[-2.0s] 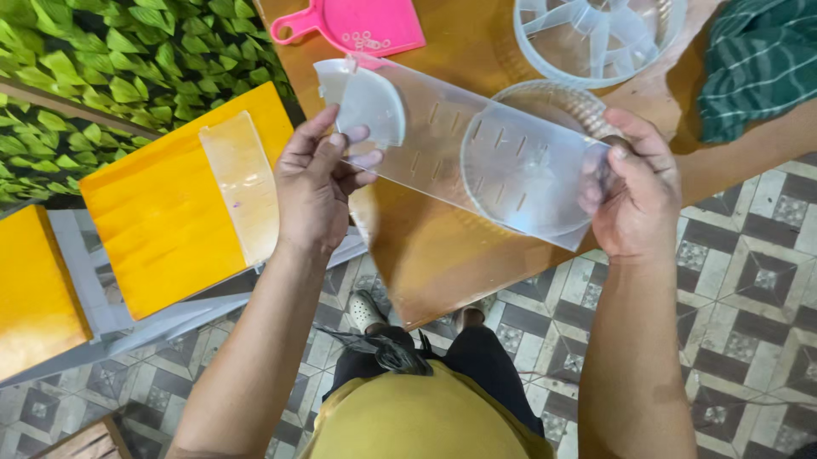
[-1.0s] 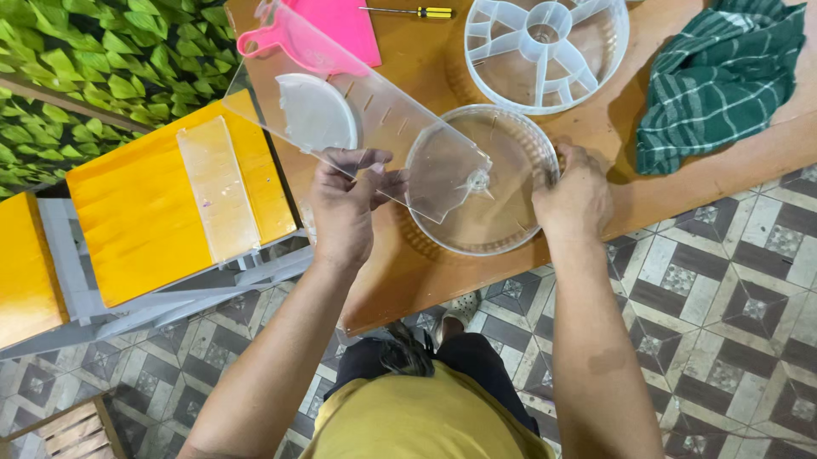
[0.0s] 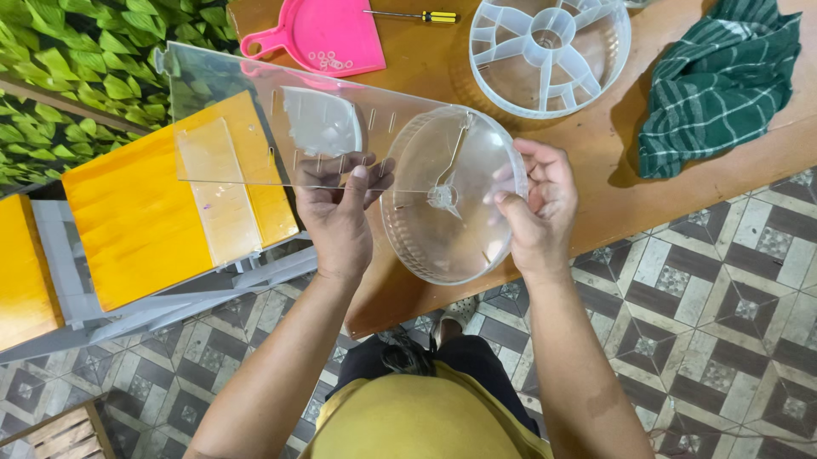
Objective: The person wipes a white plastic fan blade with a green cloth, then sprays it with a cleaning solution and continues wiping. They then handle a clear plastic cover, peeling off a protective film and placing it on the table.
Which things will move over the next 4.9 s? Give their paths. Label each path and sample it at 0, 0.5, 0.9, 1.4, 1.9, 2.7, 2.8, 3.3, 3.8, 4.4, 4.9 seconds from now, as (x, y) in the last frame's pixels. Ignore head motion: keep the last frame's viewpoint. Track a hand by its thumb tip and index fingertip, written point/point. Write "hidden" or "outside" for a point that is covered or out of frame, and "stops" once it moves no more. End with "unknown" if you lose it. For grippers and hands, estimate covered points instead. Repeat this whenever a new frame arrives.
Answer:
clear slotted plastic divider panel: (317, 131) (276, 175) (329, 231) (314, 216) (319, 151) (203, 241) (162, 246) (132, 298) (175, 272) (276, 240) (270, 251)
round clear plastic tray: (452, 195) (448, 187) (449, 175) (448, 175) (440, 222) (303, 261) (277, 260) (222, 287) (268, 249) (329, 253) (319, 262)
left hand: (361, 171)/(340, 165) (393, 189)/(381, 179) (406, 200)/(408, 181) (406, 195)/(409, 179) (388, 196)/(391, 187) (283, 263)/(310, 263) (259, 281)/(272, 293) (173, 285)/(167, 276) (198, 254)/(193, 249) (302, 207)/(302, 203) (305, 209)/(303, 203)
right hand: (501, 195)/(517, 148) (512, 217)/(543, 167) (512, 231)/(540, 166) (491, 235)/(524, 169) (486, 203)/(476, 162) (292, 218)/(306, 214) (269, 219)/(285, 215) (174, 273)/(178, 268) (328, 94)/(328, 85) (302, 172)/(304, 162) (345, 240)/(314, 192)

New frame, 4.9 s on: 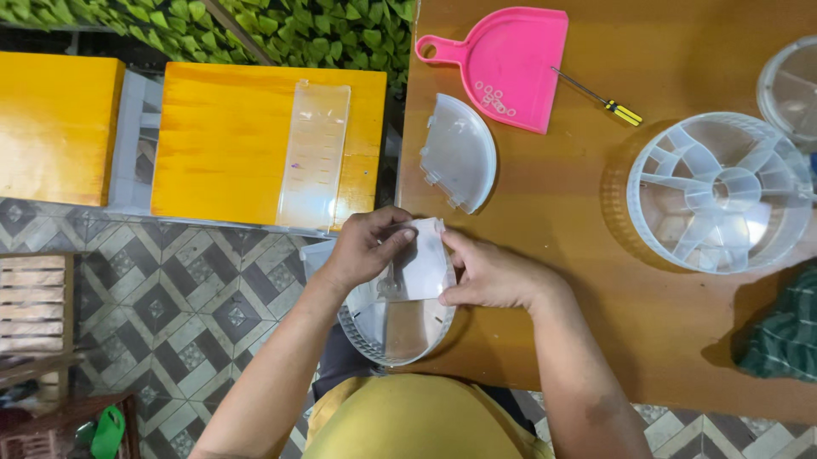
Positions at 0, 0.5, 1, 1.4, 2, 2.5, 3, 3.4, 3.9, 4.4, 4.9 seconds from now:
clear slotted plastic divider panel: (360, 261) (285, 226) (312, 220) (384, 244) (408, 250) (392, 253) (386, 257) (354, 251) (383, 253) (379, 279) (370, 271)
round clear plastic tray: (398, 293) (412, 249) (464, 282) (512, 325) (521, 327) (517, 323) (510, 316) (494, 292) (463, 298) (449, 305) (450, 290)
left hand: (410, 235)/(408, 226) (358, 232)/(351, 222) (397, 254)/(397, 239) (457, 295)/(462, 282) (484, 301)/(493, 288) (468, 307)/(476, 293) (475, 303)/(475, 294) (456, 264)/(446, 258) (411, 261)/(406, 254) (401, 278)/(429, 262) (402, 240)/(414, 225)
right hand: (444, 297)/(430, 226) (473, 252)/(463, 188) (536, 252)/(517, 222) (568, 284)/(549, 244) (577, 279)/(558, 237) (580, 275)/(560, 236) (574, 245)/(548, 223) (523, 272)/(523, 239) (437, 286)/(457, 257) (430, 280)/(440, 249) (518, 178)/(524, 128)

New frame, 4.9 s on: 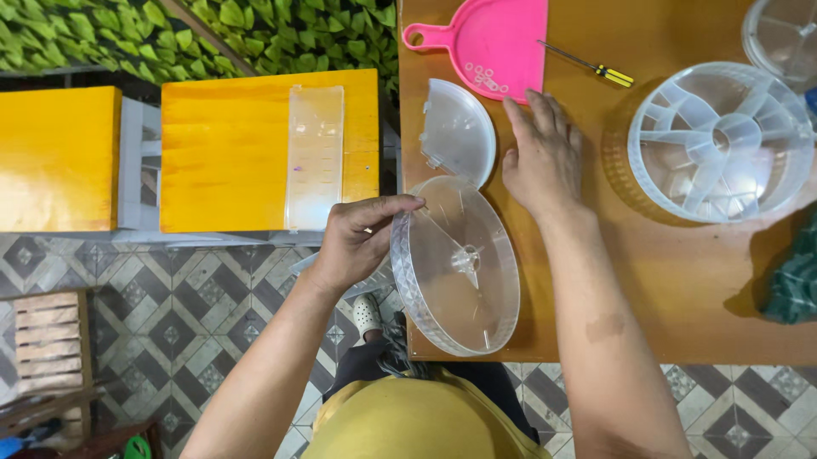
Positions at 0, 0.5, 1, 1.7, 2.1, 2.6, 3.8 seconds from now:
clear slotted plastic divider panel: (377, 255) (393, 247) (421, 248) (412, 259) (401, 263) (408, 270) (389, 251)
round clear plastic tray: (457, 265) (468, 251) (489, 253) (474, 292) (460, 296) (466, 302) (453, 269)
small pink dustpan: (499, 45) (521, 44) (509, 59) stops
left hand: (405, 221)/(415, 205) (414, 208)/(419, 187) (436, 205)/(441, 183) (435, 221)/(444, 203) (429, 223)/(440, 206) (435, 227)/(447, 216) (393, 199)/(398, 178)
right hand: (512, 152)/(512, 101) (524, 107)/(530, 92) (517, 97)/(521, 94) (461, 205)/(472, 198) (454, 213)/(460, 205) (454, 232)/(462, 221) (528, 255)/(537, 216)

